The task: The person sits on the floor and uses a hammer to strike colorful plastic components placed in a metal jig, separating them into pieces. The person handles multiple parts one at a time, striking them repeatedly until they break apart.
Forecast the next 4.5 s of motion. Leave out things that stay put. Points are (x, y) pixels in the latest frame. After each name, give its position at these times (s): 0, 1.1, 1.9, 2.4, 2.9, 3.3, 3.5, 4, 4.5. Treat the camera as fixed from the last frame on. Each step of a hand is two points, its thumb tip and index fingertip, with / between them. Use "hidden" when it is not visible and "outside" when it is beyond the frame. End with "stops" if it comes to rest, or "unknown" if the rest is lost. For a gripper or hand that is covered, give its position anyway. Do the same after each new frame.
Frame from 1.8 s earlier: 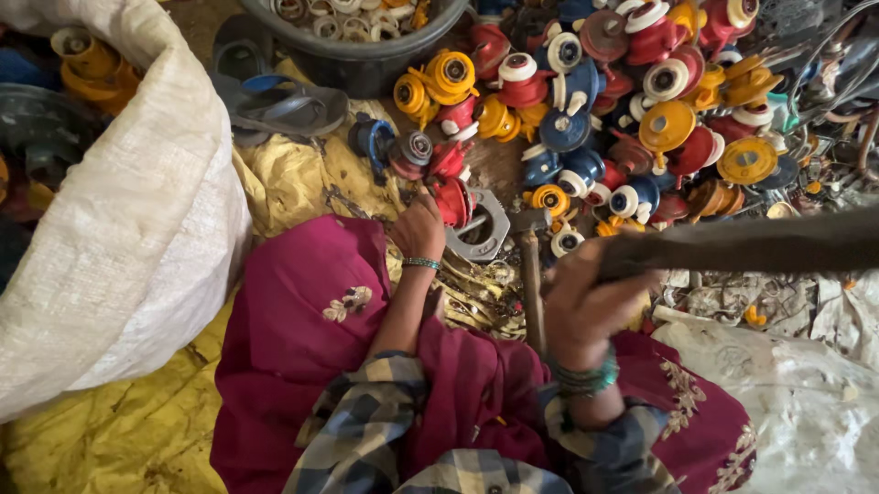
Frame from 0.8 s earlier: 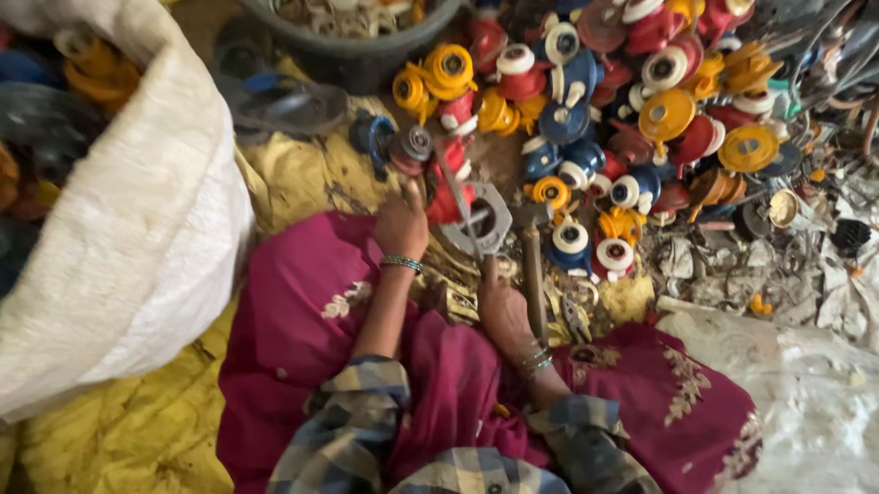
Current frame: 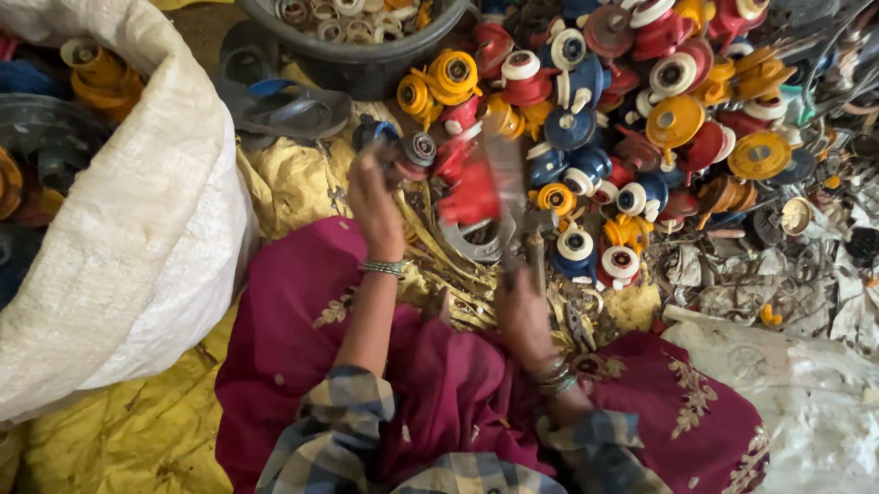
long curved metal blade: (505, 192) (465, 214) (476, 218) (487, 210) (474, 219) (483, 219) (533, 163) (471, 222) (464, 214)
red gas regulator body: (470, 192) (448, 211) (456, 209) (470, 202) (455, 210) (462, 206) (493, 162) (450, 213) (429, 207)
left hand: (368, 163)/(382, 147) (378, 168)/(385, 175) (364, 153)/(386, 149) (463, 198)/(451, 219) (369, 181)/(387, 182) (453, 195)/(446, 217) (374, 190)/(405, 164) (386, 180)/(396, 188) (450, 232)/(430, 219)
right hand: (502, 282)/(515, 264) (489, 291)/(501, 278) (499, 282)/(513, 274) (502, 285)/(517, 276) (500, 291)/(514, 285) (501, 286)/(516, 280) (534, 269)/(551, 264) (502, 293)/(510, 282) (491, 284)/(501, 280)

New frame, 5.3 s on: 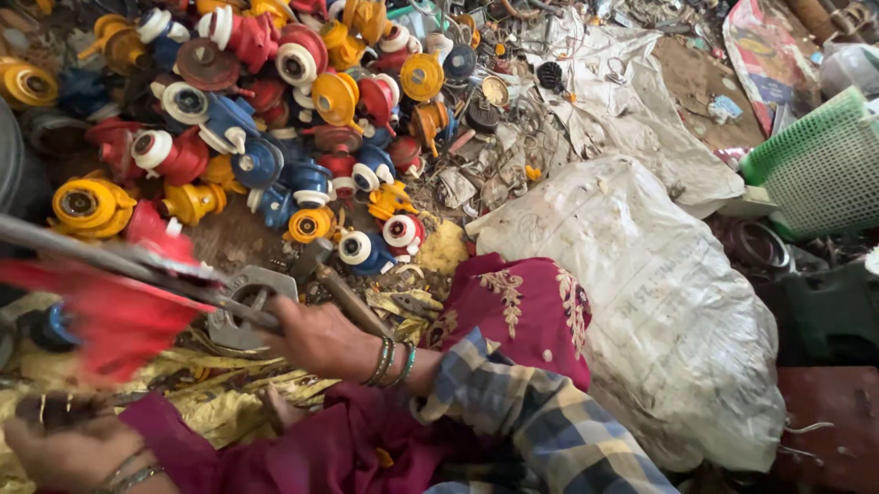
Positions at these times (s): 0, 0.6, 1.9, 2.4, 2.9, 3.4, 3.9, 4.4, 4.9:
long curved metal blade: (130, 266) (197, 313) (352, 157) (345, 212) (359, 236) (360, 247) stops
red gas regulator body: (124, 313) (185, 321) (93, 350) outside (72, 457) (130, 375) (324, 324) stops
left hand: outside/(2, 397) (116, 351)/(137, 317) (47, 430)/(61, 409) (97, 383)/(64, 398) (97, 462)/(44, 468) (157, 391)/(106, 360) (323, 354)/(279, 297) (319, 352)/(289, 305) (319, 340)/(293, 306)
right hand: (267, 342)/(280, 320) (300, 353)/(309, 337) (354, 277)/(358, 271) (395, 264)/(411, 253) (410, 263)/(420, 242) (348, 326)/(346, 307) (356, 299)/(323, 303) (339, 339)/(319, 305) (335, 335)/(323, 307)

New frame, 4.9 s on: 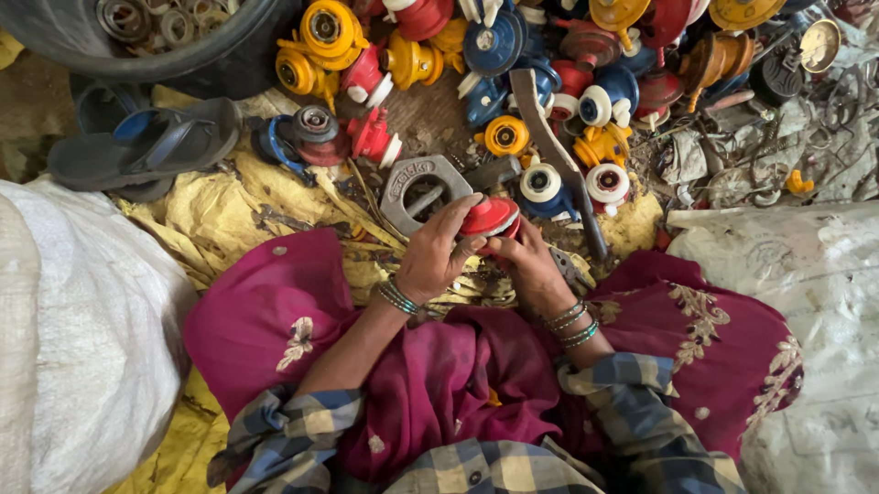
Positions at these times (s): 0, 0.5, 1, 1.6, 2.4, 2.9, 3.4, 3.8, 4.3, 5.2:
long curved metal blade: (558, 158) (558, 158) (558, 158) (566, 150) (571, 147) (564, 184) (409, 152) (393, 187) (457, 113) (428, 204)
red gas regulator body: (490, 221) (504, 203) (412, 177) (396, 185) (388, 171) (392, 178) (389, 182) (386, 184) (388, 183) (398, 185)
left hand: (485, 237)/(476, 192) (488, 242)/(474, 197) (420, 203)/(410, 195) (368, 176)/(383, 182) (360, 165)/(373, 175) (358, 163)/(375, 193) (357, 169)/(372, 198) (360, 170)/(374, 200) (365, 176)/(379, 203) (375, 174)/(365, 179)
right hand: (497, 239)/(491, 206) (526, 215)/(492, 191) (498, 230)/(504, 200) (590, 221)/(636, 202) (590, 213)/(612, 216) (605, 269)/(587, 281) (456, 251)/(467, 219) (444, 255)/(452, 225) (480, 240)/(486, 220) (471, 262)/(468, 246)

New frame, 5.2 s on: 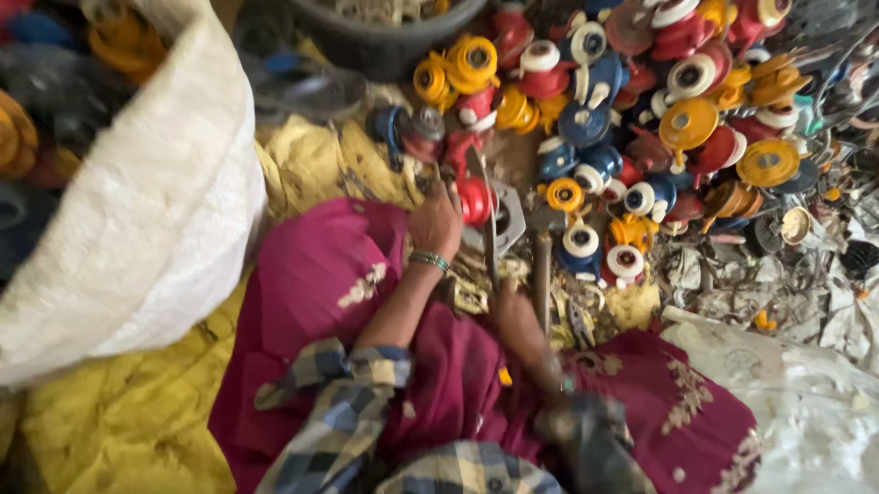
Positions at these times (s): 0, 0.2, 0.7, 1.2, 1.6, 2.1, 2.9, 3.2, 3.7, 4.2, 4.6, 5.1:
long curved metal blade: (489, 226) (489, 222) (528, 177) (495, 212) (646, 145) (501, 224) (593, 151) (501, 213) (509, 227) (681, 201) (658, 311) (648, 303)
red gas regulator body: (472, 200) (466, 199) (502, 168) (473, 196) (581, 132) (477, 211) (549, 136) (474, 202) (488, 211) (474, 203) (469, 208) (452, 181)
left hand: (453, 185)/(439, 187) (447, 182)/(439, 186) (461, 159)/(461, 168) (455, 184)/(458, 199) (519, 155)/(527, 115) (436, 172)/(434, 179) (497, 169)/(508, 132) (441, 205)/(444, 158) (476, 238)/(466, 211) (466, 229)/(453, 216) (455, 229)/(443, 216) (447, 205)/(432, 198)
right hand: (496, 294)/(500, 279) (499, 295)/(511, 281) (519, 275)/(544, 249) (502, 285)/(516, 275) (567, 268)/(593, 260) (508, 296)/(521, 291) (556, 269)/(573, 266) (515, 287)/(530, 278) (509, 298)/(525, 293) (588, 268)/(600, 271) (631, 293)/(625, 292) (537, 298)/(565, 293)

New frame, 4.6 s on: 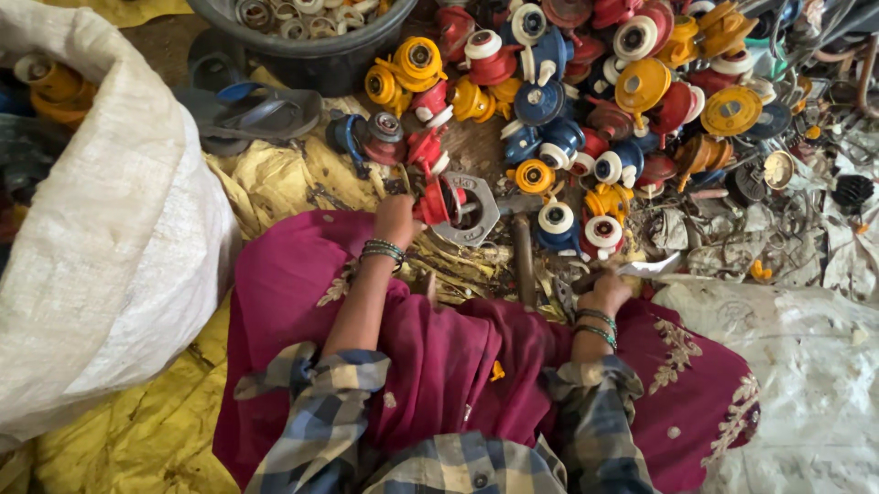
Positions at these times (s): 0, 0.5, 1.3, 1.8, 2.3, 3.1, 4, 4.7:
red gas regulator body: (435, 202) (413, 177) (435, 194) (434, 191) (434, 190) (434, 191) (430, 191) (419, 201)
hammer with wooden handle: (523, 252) (520, 248) (515, 245) (539, 192) (534, 190) (634, 198) (474, 219) (528, 249)
left hand: (426, 224)/(412, 214) (413, 202)/(397, 197) (415, 212)/(410, 210) (410, 211)/(410, 210) (412, 210)/(413, 209) (409, 213)/(410, 212) (413, 211)/(414, 214) (415, 221)/(406, 220)
right hand: (609, 260)/(604, 260) (517, 279)/(544, 269) (512, 273)/(517, 268) (515, 263)/(544, 242) (518, 262)/(552, 240) (542, 254)/(569, 239) (497, 260)/(514, 238) (520, 266)/(523, 268)

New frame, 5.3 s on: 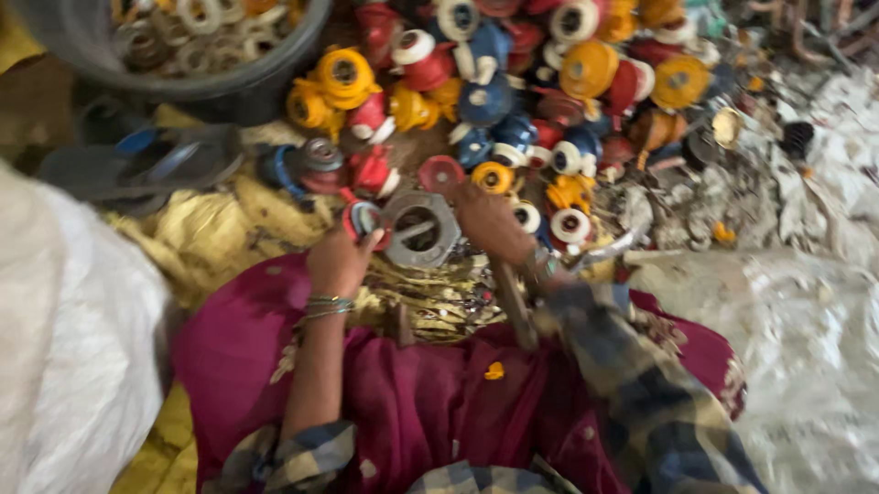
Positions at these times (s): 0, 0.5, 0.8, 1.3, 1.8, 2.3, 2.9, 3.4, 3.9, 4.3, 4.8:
red gas regulator body: (364, 221) (370, 195) hidden hidden hidden (428, 235) (438, 244) stops
round red regulator lid: (439, 176) (446, 175) (374, 118) outside outside hidden hidden hidden hidden hidden hidden
left hand: (383, 234)/(353, 242) (385, 211)/(374, 212) (371, 211)/(359, 203) (383, 213)/(372, 207) (400, 209)/(392, 203) (422, 246)/(421, 210) (446, 268)/(436, 212) (445, 264)/(434, 212) (438, 264)/(436, 215) (422, 266)/(435, 214) (419, 264)/(433, 215)
right hand: (459, 216)/(450, 195) (442, 162)/(450, 157) (381, 98)/(394, 84) outside (384, 325)/(367, 302) (449, 252)/(455, 216) (453, 247)/(466, 215) (452, 259)/(444, 247) (449, 259)/(434, 241) (454, 269)/(427, 257) (450, 270)/(426, 260)

